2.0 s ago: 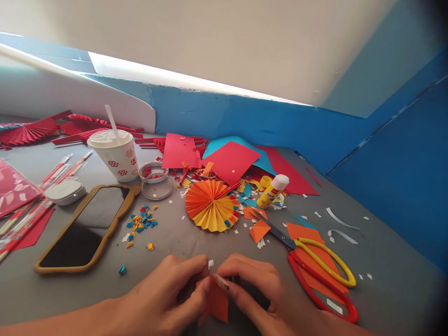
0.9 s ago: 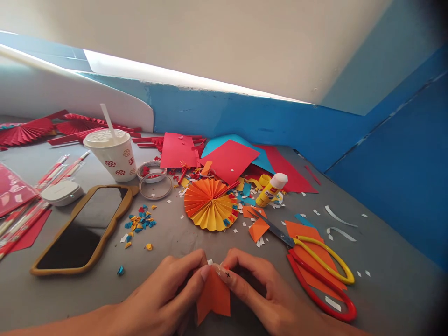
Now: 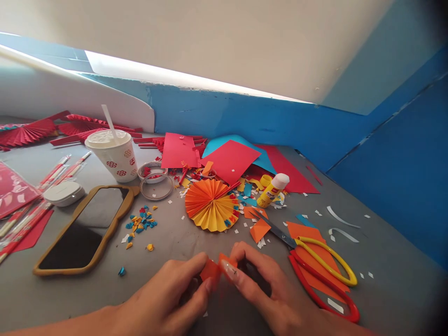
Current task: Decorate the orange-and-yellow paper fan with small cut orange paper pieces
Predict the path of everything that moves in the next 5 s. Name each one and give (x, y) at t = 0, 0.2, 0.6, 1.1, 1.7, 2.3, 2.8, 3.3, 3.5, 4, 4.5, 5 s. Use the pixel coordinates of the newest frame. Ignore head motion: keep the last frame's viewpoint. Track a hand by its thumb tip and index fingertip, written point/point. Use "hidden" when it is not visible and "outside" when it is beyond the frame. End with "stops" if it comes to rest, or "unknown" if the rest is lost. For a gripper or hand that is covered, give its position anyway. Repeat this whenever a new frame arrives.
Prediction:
small folded orange paper: (217, 269) (216, 274) (216, 276) (215, 266) (217, 265) (218, 264) (216, 276) (216, 281) (218, 294) (224, 302) (225, 298) (225, 297)
left hand: (222, 284)/(210, 299) (213, 277)/(210, 285) (219, 277)/(210, 302) (224, 281)/(218, 297) (219, 272)/(221, 286) (217, 267)/(218, 300) (228, 285)/(226, 301) (224, 286)/(224, 316) (226, 293)/(224, 324) (230, 300)/(226, 333) (232, 299)/(228, 321) (230, 298)/(229, 324)
right hand: (228, 268)/(233, 284) (228, 281)/(229, 294) (229, 267)/(227, 290) (229, 270)/(229, 292) (232, 268)/(230, 293) (235, 256)/(240, 281) (228, 288)/(225, 310) (224, 282)/(223, 308) (224, 279)/(226, 300) (224, 274)/(229, 293) (225, 272)/(231, 292) (231, 271)/(234, 289)

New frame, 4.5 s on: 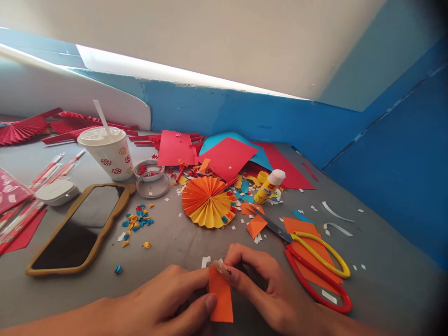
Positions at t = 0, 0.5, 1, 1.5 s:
small folded orange paper: (221, 293) (222, 291) (219, 307) (218, 317)
left hand: (228, 294)/(224, 315) (226, 292)/(226, 318) (227, 290)/(215, 335) (225, 291)/(206, 333)
right hand: (222, 267)/(228, 287) (227, 267)/(231, 284) (237, 304)/(229, 318) (231, 325)/(228, 313)

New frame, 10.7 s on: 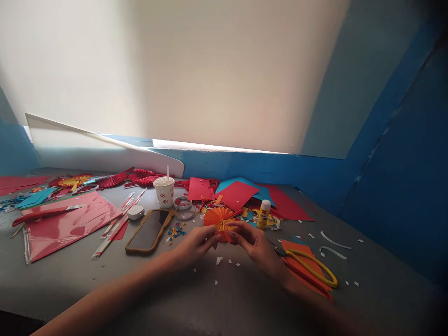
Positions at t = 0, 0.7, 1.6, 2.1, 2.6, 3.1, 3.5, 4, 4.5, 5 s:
small folded orange paper: (225, 236) (213, 222) (223, 233) (224, 239) (223, 240) (225, 243) (223, 239) (219, 238) (219, 235) (224, 239)
left hand: (222, 237)/(217, 246) (214, 223)/(213, 231) (221, 231)/(222, 241) (223, 236)/(227, 251) (223, 237)/(222, 249) (227, 241)/(225, 255) (223, 235)/(225, 247) (221, 235)/(224, 249) (219, 229)/(222, 248) (224, 238)/(228, 247)
right hand: (230, 232)/(226, 226) (228, 249)/(226, 256) (236, 231)/(229, 228) (234, 240)/(221, 238) (234, 239)/(222, 239) (229, 234)/(230, 248) (228, 238)/(225, 242) (230, 244)/(219, 237) (233, 245)/(219, 239) (231, 239)/(223, 240)

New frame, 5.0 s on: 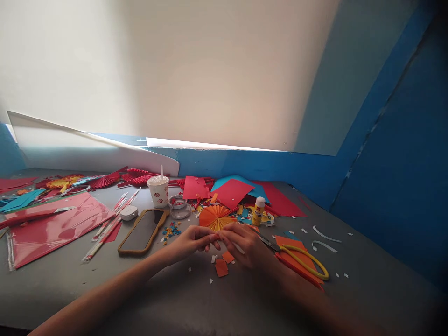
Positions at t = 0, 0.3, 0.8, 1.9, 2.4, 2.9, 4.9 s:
left hand: (218, 236)/(223, 245) (220, 238)/(221, 250) (223, 245)/(226, 256) (218, 243)/(213, 256) (215, 237)/(215, 249) (218, 234)/(216, 250) (220, 233)/(219, 244)
right hand: (226, 237)/(218, 239) (219, 240)/(221, 243) (221, 241)/(222, 247) (225, 245)/(218, 247) (228, 248)/(215, 246) (222, 231)/(220, 248) (295, 265)/(306, 263)

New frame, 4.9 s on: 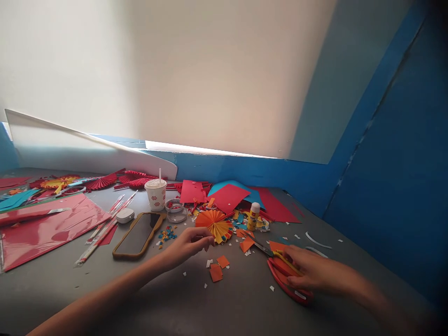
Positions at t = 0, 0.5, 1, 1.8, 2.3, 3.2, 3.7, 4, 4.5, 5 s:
small folded orange paper: (212, 242) (222, 224) (221, 202) (212, 205) (213, 206) (213, 207) (211, 206) (210, 205) (209, 205) (208, 202)
red-and-yellow scissors: (279, 259) (293, 251) (253, 227) (226, 237) (226, 236) (227, 236) (228, 235) (228, 235) (228, 235) hidden
left hand: (216, 237)/(215, 248) (225, 223)/(224, 234) (222, 198)/(226, 206) (215, 206)/(212, 217) (215, 208)/(212, 219) (216, 209)/(214, 220) (214, 207)/(212, 218) (213, 206)/(212, 217) (211, 205)/(212, 213) (210, 203)/(210, 212)
right hand: (288, 270)/(298, 268) (313, 273)/(299, 259) (260, 219)/(250, 235) (223, 262)/(218, 245) (220, 250)/(226, 247) (232, 226)/(234, 247) unknown

